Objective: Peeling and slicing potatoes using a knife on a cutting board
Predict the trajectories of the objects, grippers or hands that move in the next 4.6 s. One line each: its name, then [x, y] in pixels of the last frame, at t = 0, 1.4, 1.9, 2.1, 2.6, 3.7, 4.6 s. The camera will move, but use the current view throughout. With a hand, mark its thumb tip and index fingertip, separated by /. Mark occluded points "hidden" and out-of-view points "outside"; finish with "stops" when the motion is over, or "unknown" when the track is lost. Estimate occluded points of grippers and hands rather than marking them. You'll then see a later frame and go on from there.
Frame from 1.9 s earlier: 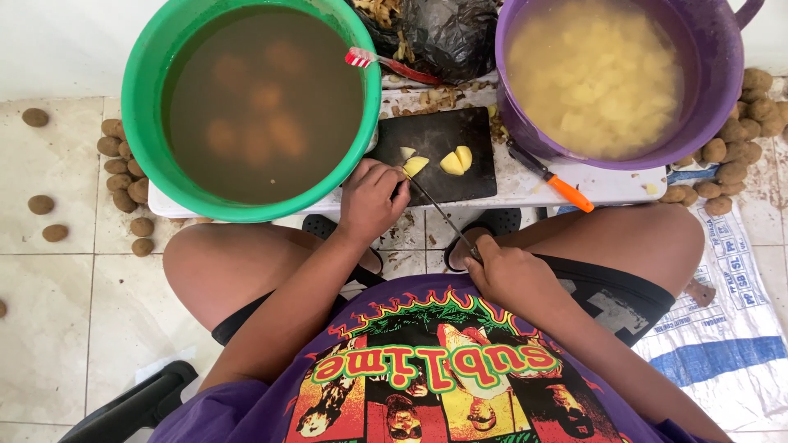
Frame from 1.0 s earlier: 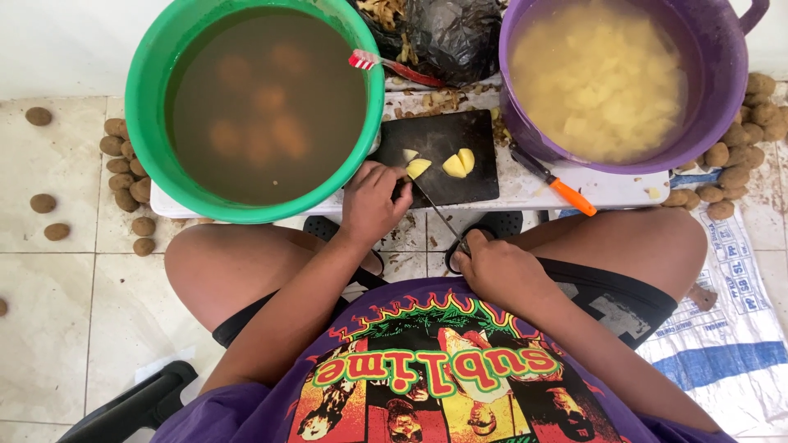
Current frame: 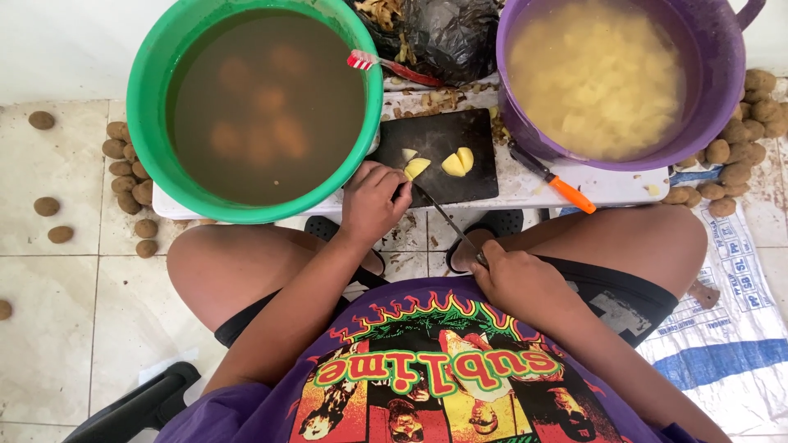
kitchen knife: [454, 226] [451, 221] [450, 220] [449, 221] [449, 222] [465, 229] [453, 199]
left hand: [408, 181]/[404, 182] [404, 181]/[404, 182] [404, 180]/[404, 181] [403, 180]/[403, 181] [403, 180]/[403, 182] [402, 182]/[402, 178] [411, 184]/[418, 148]
right hand: [476, 265]/[493, 264] [470, 259]/[484, 256] [469, 258]/[485, 258] [469, 258]/[484, 259] [467, 261]/[483, 259] [482, 265]/[490, 254] [462, 233]/[471, 222]

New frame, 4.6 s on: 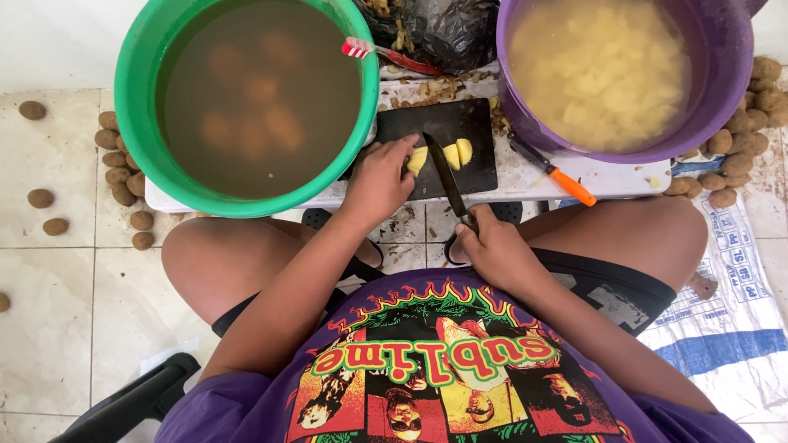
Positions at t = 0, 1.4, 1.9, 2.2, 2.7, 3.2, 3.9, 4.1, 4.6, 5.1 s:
kitchen knife: [452, 191] [443, 189] [455, 200] [442, 198] [446, 198] [466, 193] [611, 121] [614, 123] [640, 108] [462, 175]
sliced potato pieces: [417, 160] [421, 156] [418, 158] [420, 157] [422, 153] [442, 135] hidden hidden hidden hidden
peeled potato wedge: [452, 156] [452, 156] [452, 156] [452, 156] [452, 156] [452, 156] [452, 156] [450, 154] [427, 148] [391, 161]
left hand: [409, 176]/[416, 139] [415, 176]/[409, 144] [415, 177]/[409, 141] [415, 173]/[411, 141] [395, 153]/[403, 129] [392, 154]/[404, 123] [460, 172]/[457, 122] [455, 169]/[455, 129] [426, 162]/[434, 134] [392, 168]/[398, 143]
right hand: [461, 226]/[470, 215] [456, 215]/[452, 213] [474, 230]/[476, 222] [458, 222]/[453, 218] [467, 218]/[456, 217] [490, 219]/[473, 212] [606, 186]/[619, 155] [614, 186]/[625, 161] [625, 187]/[645, 149] [484, 232]/[483, 199]

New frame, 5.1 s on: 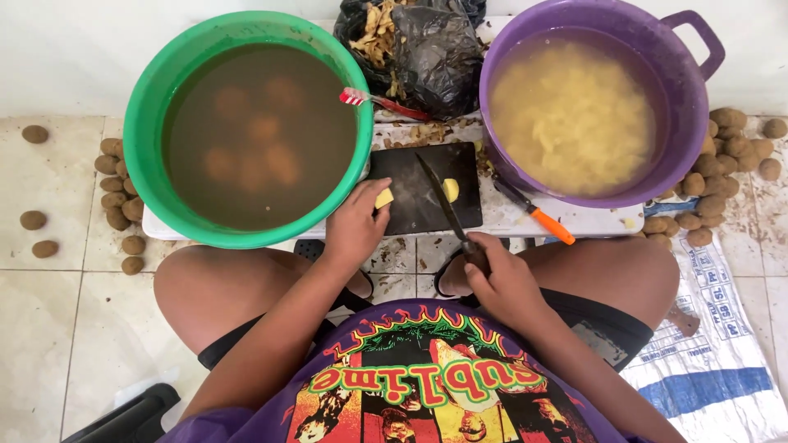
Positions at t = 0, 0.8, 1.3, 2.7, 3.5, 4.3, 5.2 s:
kitchen knife: [449, 213] [430, 227] [434, 228] [434, 231] [441, 239] [443, 240] [437, 238]
peeled potato wedge: [383, 198] [405, 199] stops
left hand: [384, 204]/[390, 181] [405, 210]/[407, 202] [407, 210]/[406, 202] [407, 211]/[407, 197] [408, 209]/[403, 203] stops
right hand: [470, 268]/[469, 236] [450, 271]/[450, 243] [453, 270]/[455, 246] [450, 272]/[463, 269] [460, 280]/[467, 268] [470, 287]/[474, 276] [457, 276]/[460, 265]

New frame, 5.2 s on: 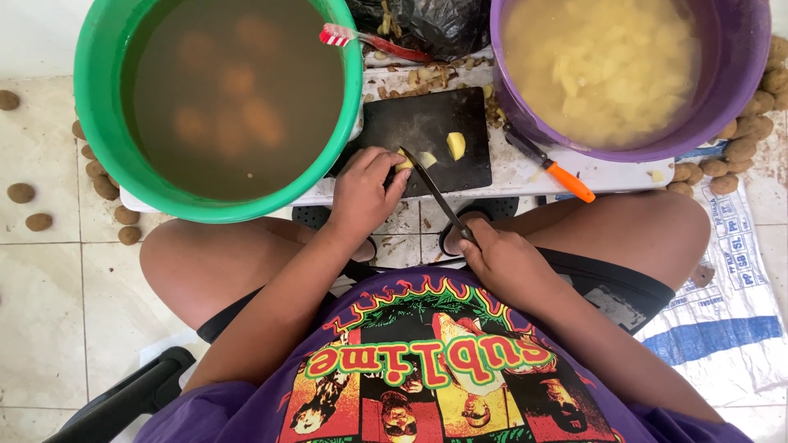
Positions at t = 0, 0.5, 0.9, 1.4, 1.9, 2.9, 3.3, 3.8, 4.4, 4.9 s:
kitchen knife: [442, 201] [431, 191] [435, 198] [443, 206] [457, 211] [467, 206] [446, 202] [445, 204] [441, 199] [437, 196]
left hand: [407, 170]/[402, 162] [406, 170]/[402, 154] [409, 170]/[412, 153] [410, 172]/[413, 147] [407, 171]/[399, 162] stops
right hand: [464, 242]/[468, 229] [447, 231]/[457, 224] [450, 234]/[459, 228] [458, 241]/[470, 237] [480, 255]/[487, 246] [487, 251]/[498, 244] [469, 249]/[478, 237] [470, 249]/[477, 238] [460, 241]/[469, 232] [458, 237]/[465, 228]

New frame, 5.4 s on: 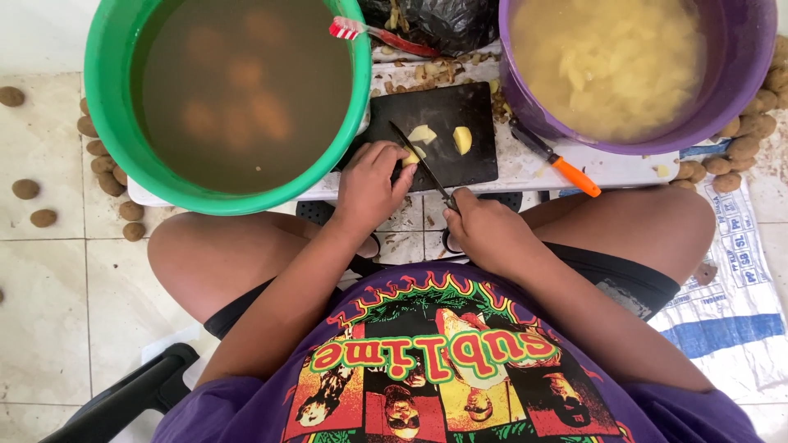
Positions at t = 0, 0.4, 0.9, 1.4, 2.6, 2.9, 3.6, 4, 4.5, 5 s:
kitchen knife: [431, 175] [441, 190] [457, 201] [465, 197] [452, 199] [440, 186] [448, 197] [439, 189] [453, 203] [462, 209]
right hand: [448, 213]/[457, 209] [459, 232]/[473, 227] [483, 243]/[488, 234] [489, 242]/[495, 232] [484, 250]/[489, 237] [459, 224]/[466, 217] [468, 237]/[476, 231] [456, 226]/[466, 225] [474, 242]/[485, 240] [490, 232]/[479, 260]

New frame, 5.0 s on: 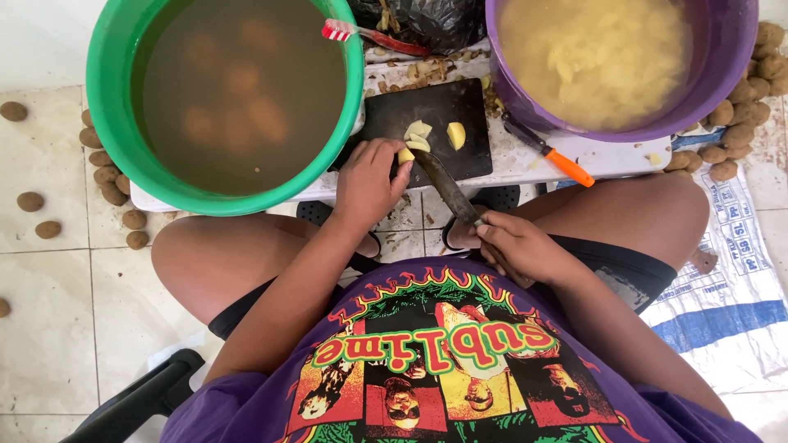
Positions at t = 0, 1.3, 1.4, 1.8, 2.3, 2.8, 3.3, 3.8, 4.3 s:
kitchen knife: [458, 203] [449, 193] [447, 194] [444, 191] [445, 193] [454, 201] [448, 191] [447, 184] [452, 193]
right hand: [486, 224]/[476, 253] [480, 240]/[487, 233] [468, 231]/[476, 226] [466, 229]/[477, 226] [465, 227]/[476, 228] [477, 238]/[481, 229] [468, 224]/[476, 224] [465, 225]/[481, 227] [477, 234]/[486, 227]

